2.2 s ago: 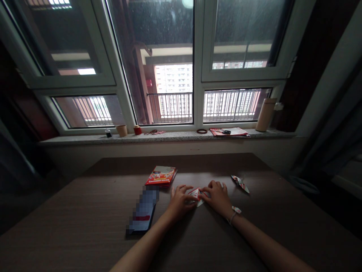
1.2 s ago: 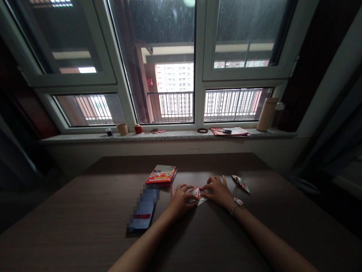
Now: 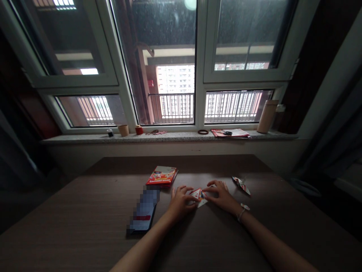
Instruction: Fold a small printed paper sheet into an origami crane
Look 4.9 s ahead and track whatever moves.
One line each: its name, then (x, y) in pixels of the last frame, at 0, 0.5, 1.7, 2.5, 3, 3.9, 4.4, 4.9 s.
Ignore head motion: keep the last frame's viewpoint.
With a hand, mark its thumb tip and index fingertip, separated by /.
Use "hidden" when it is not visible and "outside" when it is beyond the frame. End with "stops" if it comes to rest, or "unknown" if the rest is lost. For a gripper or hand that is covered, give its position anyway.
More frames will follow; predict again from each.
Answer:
right hand: (205, 196)/(202, 192) (204, 197)/(203, 197) (202, 190)/(201, 186) (204, 198)/(200, 193) (204, 204)/(201, 195) (204, 200)/(204, 200) (202, 194)/(202, 194) (202, 191)/(199, 189)

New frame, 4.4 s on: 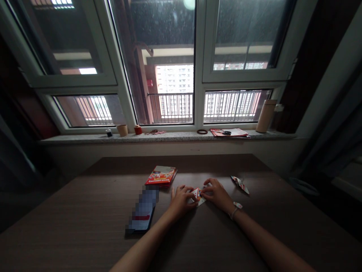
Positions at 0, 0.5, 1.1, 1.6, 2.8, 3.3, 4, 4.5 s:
left hand: (197, 205)/(197, 202) (197, 204)/(197, 202) (197, 204)/(197, 201) (196, 204)/(198, 198) stops
right hand: (202, 194)/(201, 194) (202, 190)/(199, 188) (202, 191)/(199, 187) (202, 192)/(199, 188) (203, 202)/(200, 189) (203, 202)/(200, 193) (203, 194)/(203, 194) (204, 191)/(203, 191)

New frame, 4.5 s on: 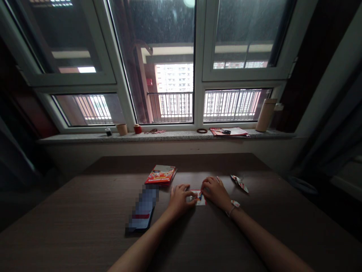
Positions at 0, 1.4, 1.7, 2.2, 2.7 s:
left hand: (195, 201)/(196, 196) (191, 197)/(190, 193) stops
right hand: (203, 190)/(202, 190) (200, 197)/(202, 195) stops

